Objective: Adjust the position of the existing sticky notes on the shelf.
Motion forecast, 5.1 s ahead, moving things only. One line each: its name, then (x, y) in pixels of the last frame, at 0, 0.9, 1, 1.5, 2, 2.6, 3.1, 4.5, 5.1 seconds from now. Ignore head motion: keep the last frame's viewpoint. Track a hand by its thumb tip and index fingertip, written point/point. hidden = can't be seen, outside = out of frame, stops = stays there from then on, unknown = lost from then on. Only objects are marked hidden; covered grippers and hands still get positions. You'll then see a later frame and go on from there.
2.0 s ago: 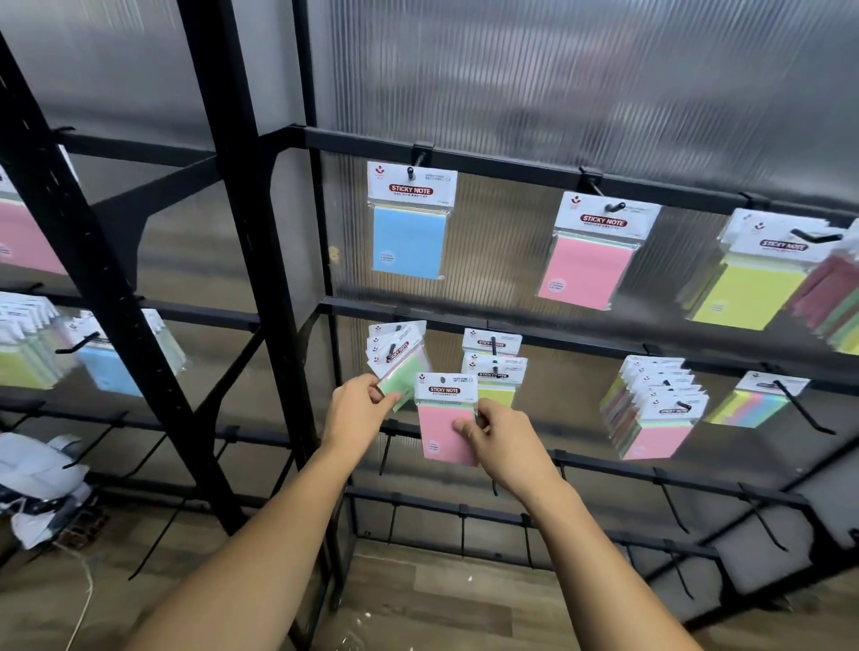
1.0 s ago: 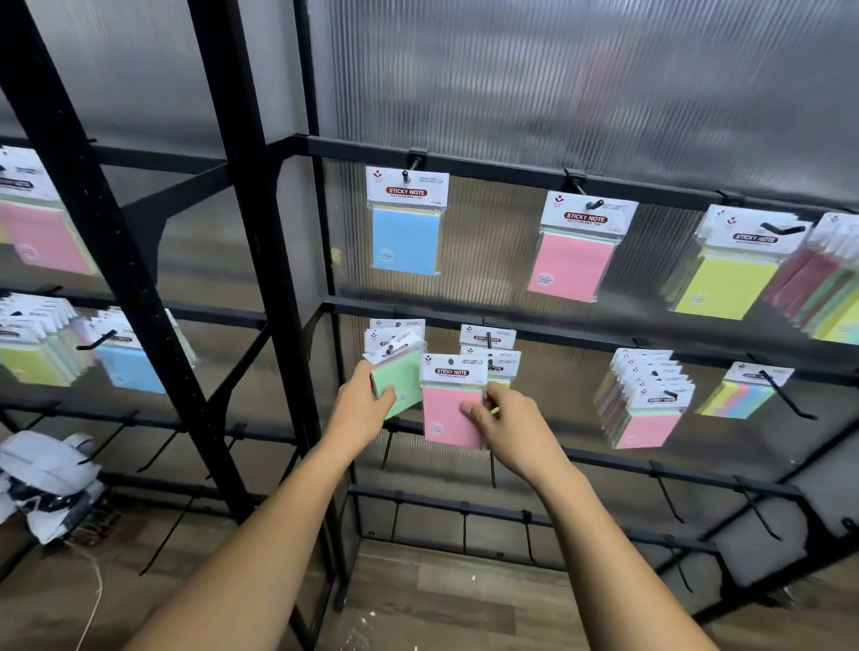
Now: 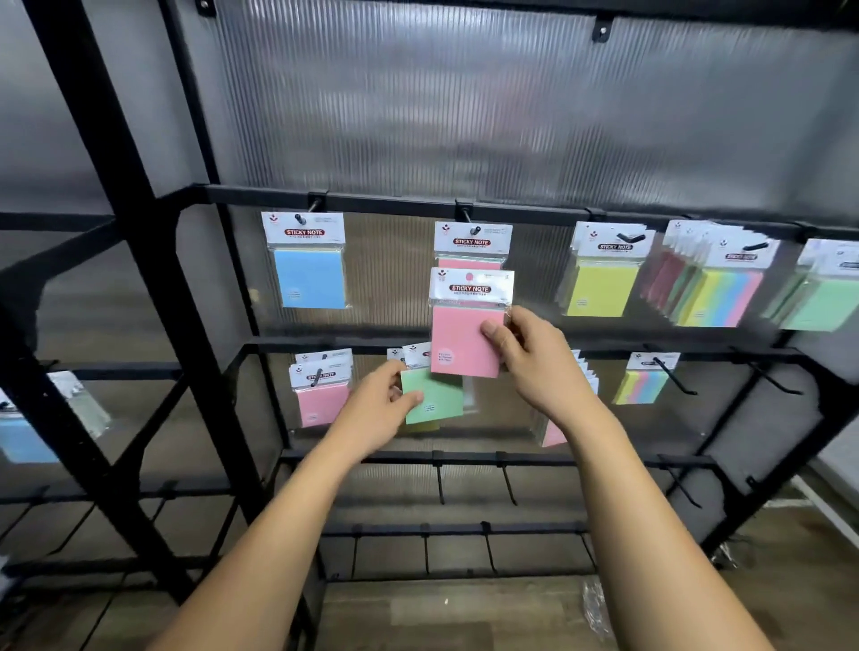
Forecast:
pink sticky note pack: (470, 323) (477, 276) (477, 276) (468, 272) stops
green sticky note pack: (432, 385) (454, 369) (455, 368) (454, 378) (501, 400) (630, 393) (757, 393) outside (834, 290)
left hand: (421, 393)/(417, 388) (436, 376)/(436, 366) (438, 376)/(438, 365) (437, 389)/(439, 379) (484, 396)/(490, 384) (599, 393)/(608, 390) (724, 389)/(738, 378) (778, 355)/(772, 347) (772, 366)/(761, 359)
right hand: (486, 320)/(489, 338) (496, 266)/(493, 283) (498, 264)/(491, 280) (490, 337)/(489, 361) (513, 409)/(518, 407) (651, 391)/(658, 411) (772, 390)/(778, 396) outside (848, 299)/(848, 308)

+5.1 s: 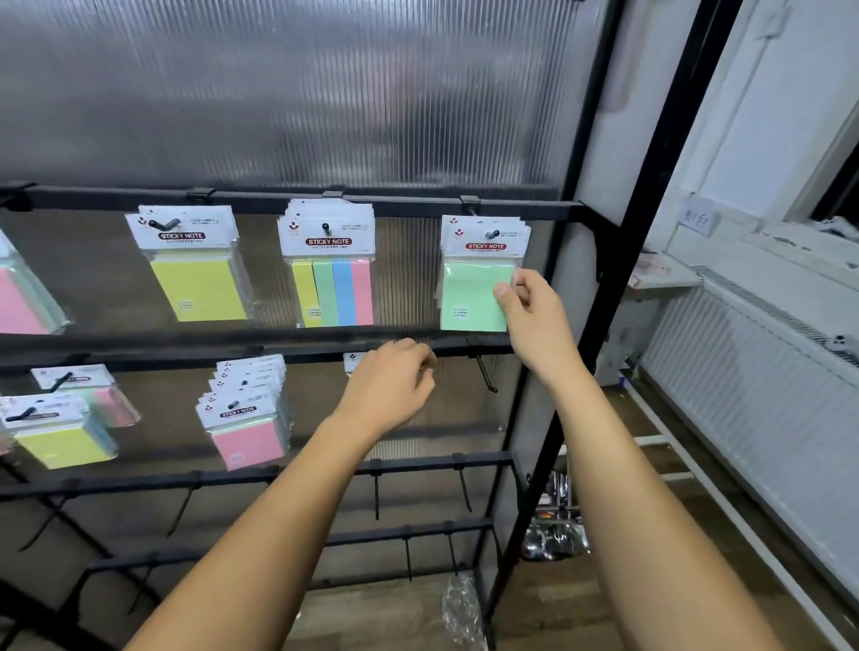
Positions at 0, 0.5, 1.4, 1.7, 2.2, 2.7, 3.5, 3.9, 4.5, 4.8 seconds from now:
multicolor striped sticky note pack: (353, 362) (353, 362) (374, 379) (373, 387) (371, 440) (315, 475) (267, 485) (254, 487) (245, 484) (256, 471)
pink sticky note pack: (246, 432) (246, 432) (246, 432) (246, 432) (246, 432) (246, 432) (246, 438) (242, 444) (215, 472) (225, 470)
left hand: (430, 367)/(433, 358) (394, 420)/(395, 416) (345, 417)/(344, 418) (343, 419)/(342, 419) (319, 459)/(318, 457) (244, 465)/(220, 453) (245, 450)/(213, 450) (236, 456)/(219, 460) (204, 478)/(195, 490) (213, 480)/(209, 467)
right hand: (499, 285)/(501, 294) (439, 407)/(438, 404) (382, 395)/(404, 371) (385, 390)/(392, 387) (390, 439)/(391, 442) (338, 469)/(338, 473) (296, 481)/(299, 486) (286, 485)/(288, 489) (281, 479)/(278, 480) (293, 468)/(288, 472)

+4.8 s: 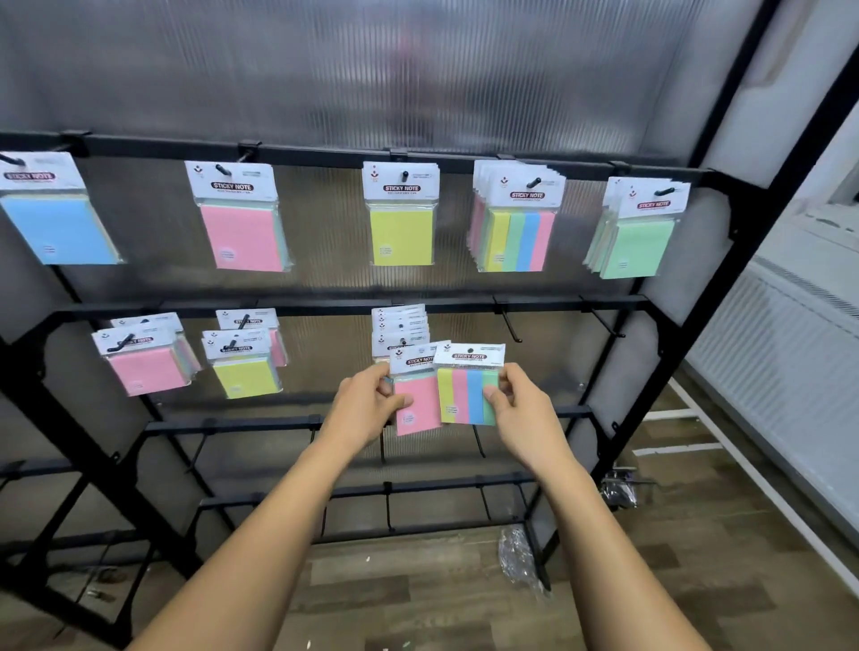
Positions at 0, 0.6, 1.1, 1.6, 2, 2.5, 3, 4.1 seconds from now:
multicolor striped sticky note pack: (468, 384) (528, 267) (537, 220) (524, 228) stops
pink sticky note pack: (416, 391) (468, 308) (466, 303) (463, 307) (455, 325) (408, 370) (292, 334) (231, 220)
left hand: (409, 398)/(405, 388) (460, 317)/(455, 303) (455, 311)/(449, 306) (451, 314)/(448, 308) (442, 334)/(435, 327) (396, 385)/(379, 387) (275, 350)/(257, 349) (216, 342)/(217, 346)
right hand: (490, 385)/(488, 387) (552, 268)/(550, 266) (557, 222)/(558, 223) (545, 228)/(538, 233) (527, 278)/(512, 289) (434, 387)/(420, 373) (315, 346)/(311, 336) (239, 236)/(238, 227)

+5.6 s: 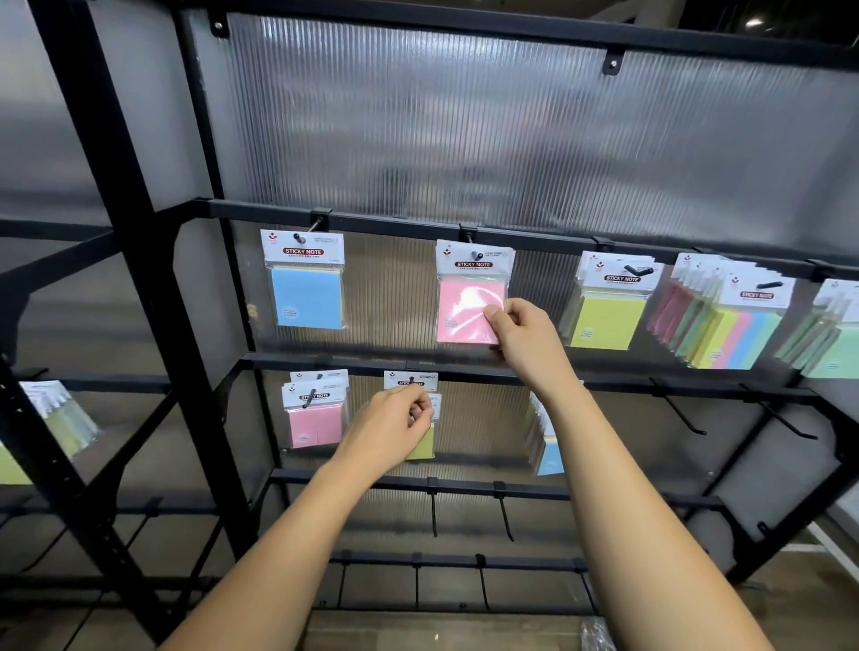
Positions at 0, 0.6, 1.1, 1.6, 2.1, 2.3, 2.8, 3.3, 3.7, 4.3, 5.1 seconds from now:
blue sticky note pack: (552, 452) (552, 452) (558, 442) (564, 455) (604, 475) (617, 482) (628, 490) (652, 474) (604, 444) (394, 379) (297, 291)
rainbow striped sticky note pack: hidden hidden hidden (688, 436) (688, 436) (707, 433) (741, 454) (822, 480) (785, 492) (392, 464) (143, 428)
left hand: (427, 408)/(429, 413) (506, 450)/(505, 455) (546, 456)/(545, 459) (541, 465)/(538, 468) (558, 450)/(542, 445) (574, 455)/(555, 448) (580, 459)/(567, 461) (601, 463)/(590, 450) (557, 462)/(552, 447) (352, 438)/(343, 438) (299, 414)/(299, 416)
right hand: (489, 304)/(489, 325) (544, 463)/(538, 471) (581, 453)/(598, 448) (585, 457)/(605, 465) (629, 478)/(651, 487) (642, 483)/(663, 494) (654, 490)/(665, 500) (688, 474)/(697, 490) (639, 442)/(649, 458) (413, 378)/(433, 392) (305, 281)/(323, 302)

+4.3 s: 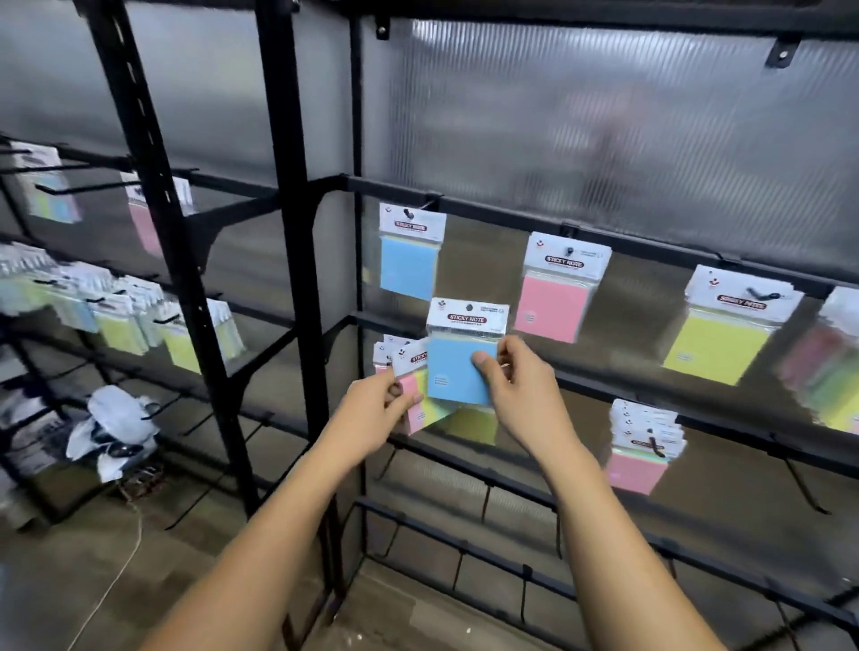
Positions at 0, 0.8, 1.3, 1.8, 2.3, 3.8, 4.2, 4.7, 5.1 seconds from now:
blue sticky note pack: (463, 353) (386, 255) (394, 255) (398, 255) (397, 257) (434, 263) stops
rainbow striped sticky note pack: (417, 388) (330, 341) (341, 341) (350, 345) (353, 351) (786, 501) outside outside outside
left hand: (416, 395)/(409, 394) (378, 364)/(378, 366) (378, 360)/(383, 355) (378, 361)/(383, 356) (376, 364)/(381, 361) (735, 497)/(727, 493) (812, 495)/(809, 497) (830, 487)/(824, 485) (834, 493)/(826, 492)
right hand: (478, 352)/(493, 370) (403, 249)/(415, 270) (409, 250)/(418, 270) (415, 250)/(420, 268) (413, 252)/(420, 268) (788, 524)/(771, 511) outside outside outside

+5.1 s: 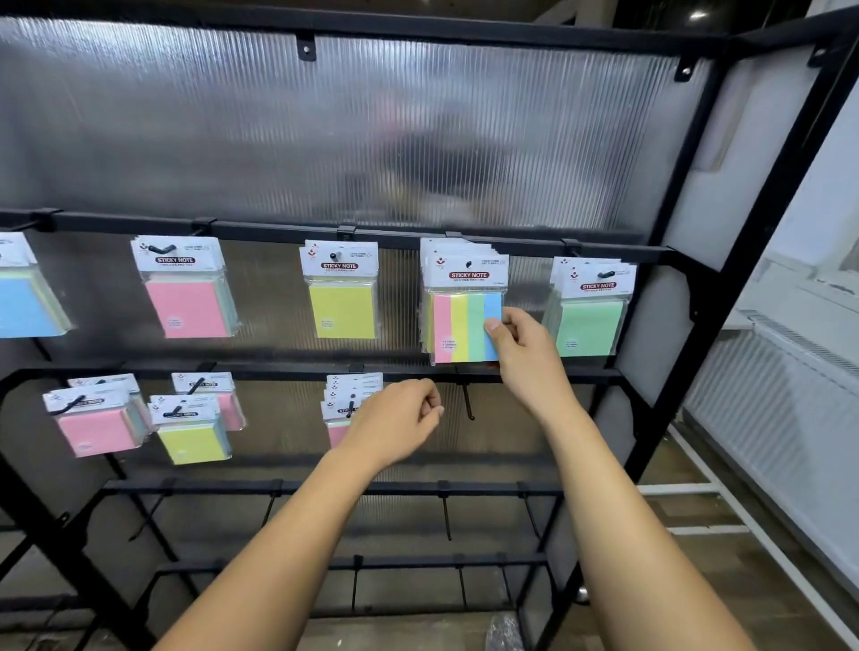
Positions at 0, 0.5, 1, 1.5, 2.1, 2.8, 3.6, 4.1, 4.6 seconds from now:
pink sticky note pack: (340, 420) (340, 420) (340, 420) (340, 420) (350, 426) (346, 448) (368, 468) (299, 434) (142, 317)
rainbow striped sticky note pack: hidden hidden hidden hidden hidden (354, 406) (349, 432) (275, 446) (194, 415)
left hand: (440, 404)/(439, 405) (434, 408)/(431, 409) (391, 438)/(389, 444) (313, 472)/(312, 470) (302, 453)/(300, 450) (335, 432)/(328, 424) (343, 438)/(326, 453) (277, 456)/(247, 468) (184, 423)/(144, 439)
right hand: (492, 318)/(482, 327) (486, 316)/(480, 335) (459, 400)/(441, 408) (380, 448)/(380, 456) (354, 433)/(380, 430) (369, 452)/(374, 454) (388, 473)/(392, 468) (332, 433)/(331, 443) (171, 315)/(192, 330)

